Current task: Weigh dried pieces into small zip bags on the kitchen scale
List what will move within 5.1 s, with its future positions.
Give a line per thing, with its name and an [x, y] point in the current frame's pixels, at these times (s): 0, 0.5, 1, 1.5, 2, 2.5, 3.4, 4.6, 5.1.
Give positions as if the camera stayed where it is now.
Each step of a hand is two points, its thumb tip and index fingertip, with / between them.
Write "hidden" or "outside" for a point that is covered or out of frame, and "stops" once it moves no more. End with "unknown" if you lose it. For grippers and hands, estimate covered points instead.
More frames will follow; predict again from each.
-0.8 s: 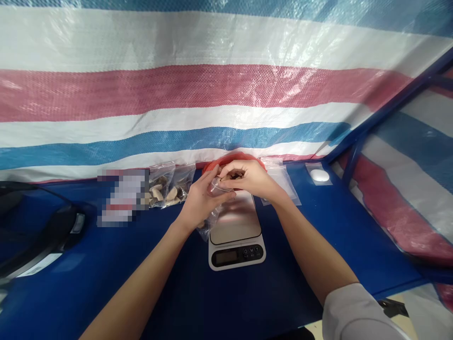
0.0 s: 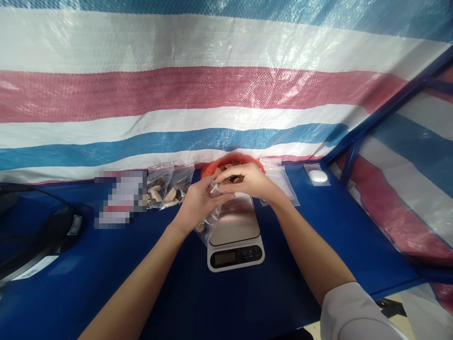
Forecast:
clear zip bag of dried pieces: [212, 206] [212, 207] [214, 204] [215, 197] [208, 190] [208, 191] [210, 193] [214, 196] [213, 202]
pale dried slice: hidden hidden hidden hidden hidden hidden hidden [225, 174] [216, 186]
left hand: [236, 195]/[229, 177] [234, 195]/[227, 176] [238, 197]/[228, 171] [232, 194]/[226, 175] [223, 188]/[217, 171] [223, 188]/[218, 171] [226, 190]/[221, 175] [230, 193]/[225, 171] [233, 195]/[230, 181]
right hand: [218, 190]/[215, 185] [220, 190]/[215, 182] [226, 186]/[232, 192] [229, 181]/[229, 184] [237, 168]/[234, 163] [234, 177]/[231, 166] [238, 174]/[233, 171] [235, 177]/[228, 172] [225, 187]/[214, 191]

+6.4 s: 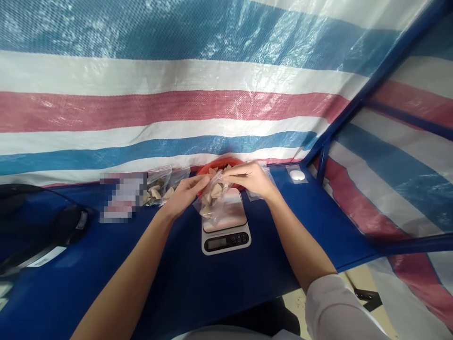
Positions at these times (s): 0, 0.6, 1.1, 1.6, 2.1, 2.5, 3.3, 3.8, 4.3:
clear zip bag of dried pieces: [214, 196] [220, 205] [217, 199] [226, 202] stops
left hand: [211, 177]/[216, 176] [228, 186]/[232, 182] [220, 174]/[218, 177] [221, 201]/[220, 188] [220, 209]/[222, 189] [197, 210]/[197, 197] unknown
right hand: [221, 181]/[219, 177] [227, 185]/[221, 181] [231, 188]/[225, 182] [239, 189]/[237, 185] [243, 199]/[242, 195] [260, 193]/[257, 189] [255, 211]/[251, 198] stops

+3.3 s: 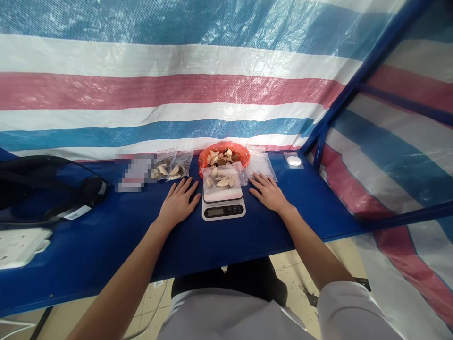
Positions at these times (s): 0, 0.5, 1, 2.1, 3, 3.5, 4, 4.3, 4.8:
right hand: [250, 190]/[248, 179] [250, 190]/[248, 179] [250, 190]/[248, 179] [238, 176]/[238, 169] [231, 156]/[227, 151] [232, 156]/[230, 157] [232, 159]/[231, 160] [233, 161]/[234, 162] [233, 162]/[232, 164]

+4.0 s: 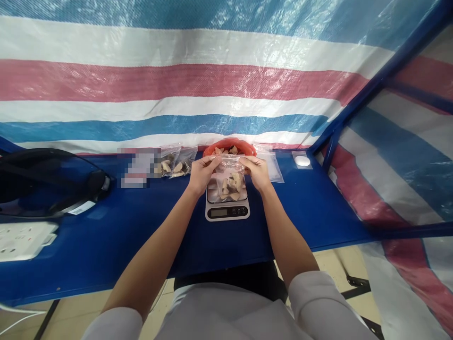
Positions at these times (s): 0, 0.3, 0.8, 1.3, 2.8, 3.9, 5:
left hand: [224, 158]/[222, 163] [221, 161]/[220, 166] [217, 163]/[216, 166] [218, 163]/[215, 166] [224, 166]/[221, 168] [226, 165]/[224, 168] [231, 168]/[228, 166]

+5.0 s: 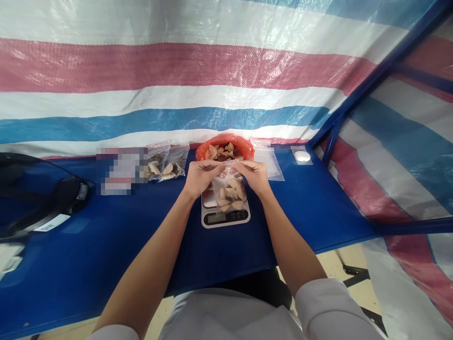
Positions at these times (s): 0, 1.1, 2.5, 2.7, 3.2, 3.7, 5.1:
left hand: [228, 168]/[224, 166] [227, 166]/[224, 166] [221, 162]/[220, 170] [221, 163]/[221, 169] [219, 164]/[220, 166] [220, 163]/[221, 164] [152, 167]/[159, 161]

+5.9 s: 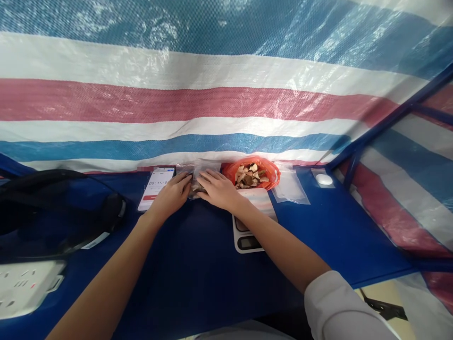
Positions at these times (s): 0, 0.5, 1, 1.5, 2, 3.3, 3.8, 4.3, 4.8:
left hand: [190, 184]/[195, 177] [194, 182]/[199, 176] [192, 179]/[196, 171] [225, 197]/[225, 188] [228, 214]/[225, 200] [227, 209]/[225, 197] [227, 209]/[223, 196] [227, 209]/[224, 196] [241, 203]/[239, 196]
right hand: [197, 192]/[195, 180] [203, 189]/[197, 177] [201, 190]/[197, 177] [250, 202]/[243, 193] [281, 207]/[279, 194] [284, 205]/[279, 195] [283, 194]/[278, 187] [288, 192]/[283, 190] [300, 198]/[292, 195]

